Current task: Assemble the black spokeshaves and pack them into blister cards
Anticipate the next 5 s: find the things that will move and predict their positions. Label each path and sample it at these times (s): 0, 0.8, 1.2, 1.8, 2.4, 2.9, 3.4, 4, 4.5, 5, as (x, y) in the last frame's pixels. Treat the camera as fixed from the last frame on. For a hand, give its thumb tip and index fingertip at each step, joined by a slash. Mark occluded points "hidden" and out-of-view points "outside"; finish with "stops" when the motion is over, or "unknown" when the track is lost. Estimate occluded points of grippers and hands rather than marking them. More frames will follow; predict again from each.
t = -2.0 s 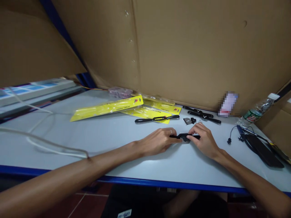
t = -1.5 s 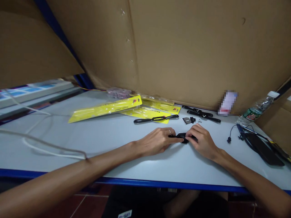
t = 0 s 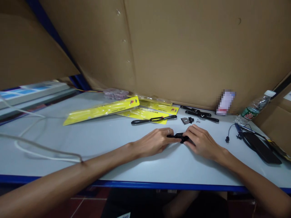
silver thumb screw: (198, 121) (198, 121) (198, 121) (198, 121) (198, 122) (198, 120) (201, 121) (182, 135) (181, 139) (180, 142)
right hand: (184, 141)/(184, 139) (194, 128)/(192, 127) (218, 115)/(215, 114) (222, 113)/(222, 114) (199, 121)/(198, 122) (197, 122)/(195, 120) (201, 123)/(198, 121) (184, 135)/(180, 136) (183, 138)/(179, 141) (184, 138)/(181, 141)

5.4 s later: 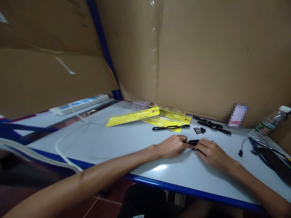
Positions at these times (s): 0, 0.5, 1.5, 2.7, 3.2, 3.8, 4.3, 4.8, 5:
right hand: (195, 151)/(194, 151) (195, 148)/(195, 150) (195, 149)/(191, 148) (195, 146)/(197, 148) (197, 147)/(195, 151) (197, 146)/(195, 148) (197, 147)/(194, 148) (197, 146)/(198, 152) (196, 145)/(200, 153)

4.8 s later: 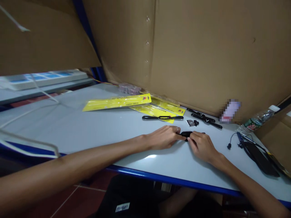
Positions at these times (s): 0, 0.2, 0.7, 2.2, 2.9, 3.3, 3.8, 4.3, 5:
left hand: (172, 138)/(187, 140) (172, 138)/(187, 140) (177, 135)/(186, 139) (177, 135)/(182, 130) (178, 135)/(184, 129) (178, 135)/(185, 128) (178, 136)/(185, 128) (177, 136)/(181, 135) (180, 137)/(176, 138)
right hand: (189, 138)/(190, 144) (188, 137)/(192, 145) (189, 137)/(185, 134) (189, 139)/(185, 138) (189, 136)/(185, 135) (188, 138)/(183, 137) (188, 133)/(185, 130) (195, 139)/(192, 136) (194, 138)/(193, 140)

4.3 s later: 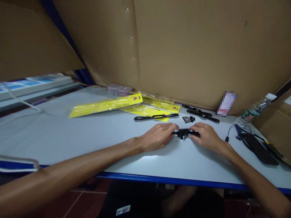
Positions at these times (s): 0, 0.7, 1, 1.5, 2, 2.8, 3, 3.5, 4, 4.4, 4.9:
black spokeshave: (183, 133) (182, 134) (182, 135) (183, 136) (183, 138) (179, 137) (179, 136) (180, 137) (179, 137) stops
silver thumb screw: (184, 137) (181, 138) hidden hidden hidden (179, 142) (178, 141) (179, 142) (179, 141) (179, 138) (180, 136)
left hand: (172, 134)/(177, 132) (176, 134)/(172, 136) (174, 134)/(170, 136) (170, 132)/(173, 133) (173, 135)/(170, 138) (175, 137)/(167, 142) (175, 136)/(168, 142) (175, 137)/(169, 142) (175, 137)/(168, 142) (174, 136)/(164, 140) (175, 135)/(168, 138)
right hand: (191, 135)/(189, 132) (190, 134)/(190, 136) (192, 133)/(191, 136) (195, 135)/(191, 137) (194, 136)/(192, 141) (208, 117)/(208, 123) (213, 119)/(212, 119) (211, 121)/(210, 121) (210, 121)/(209, 121) (211, 121)/(208, 121) (185, 139)/(182, 136)

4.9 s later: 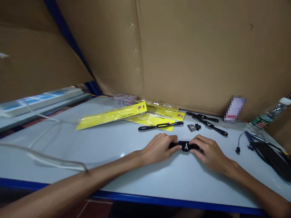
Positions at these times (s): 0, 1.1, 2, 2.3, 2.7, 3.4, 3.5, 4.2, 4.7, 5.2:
left hand: (180, 146)/(173, 149) (171, 147)/(184, 148) (172, 148)/(185, 149) (173, 149)/(186, 150) (170, 147)/(185, 146) (181, 147)/(182, 150) (180, 147)/(180, 153) (178, 143)/(183, 147) (177, 143)/(186, 147) (177, 144)/(186, 148)
right hand: (191, 151)/(188, 147) (188, 146)/(186, 144) (185, 146)/(191, 147) (189, 146)/(186, 150) (189, 149)/(191, 143) (188, 150)/(190, 147) (189, 150)/(189, 147) (189, 148)/(189, 147) (190, 144)/(182, 144) (190, 143)/(185, 142)

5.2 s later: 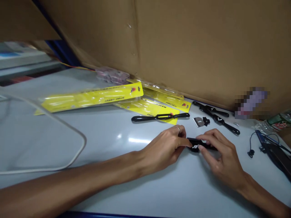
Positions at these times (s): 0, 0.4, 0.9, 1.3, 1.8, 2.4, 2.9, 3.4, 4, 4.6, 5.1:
silver thumb screw: (196, 147) (196, 146) (195, 147) (196, 149) hidden hidden hidden hidden hidden (211, 154) (211, 156)
left hand: (183, 143)/(195, 148) (179, 146)/(193, 151) (181, 146)/(193, 151) (181, 145)/(193, 151) (180, 146)/(194, 151) (176, 148)/(193, 153) (178, 146)/(193, 154) stops
right hand: (201, 145)/(195, 143) (199, 147)/(193, 148) (202, 149)/(192, 145) (197, 148)/(192, 151) (207, 148)/(201, 151) (202, 152)/(197, 148) (213, 154)/(204, 152) (209, 146)/(196, 143) (209, 146)/(195, 142) (215, 162)/(208, 155) (213, 158)/(212, 160)

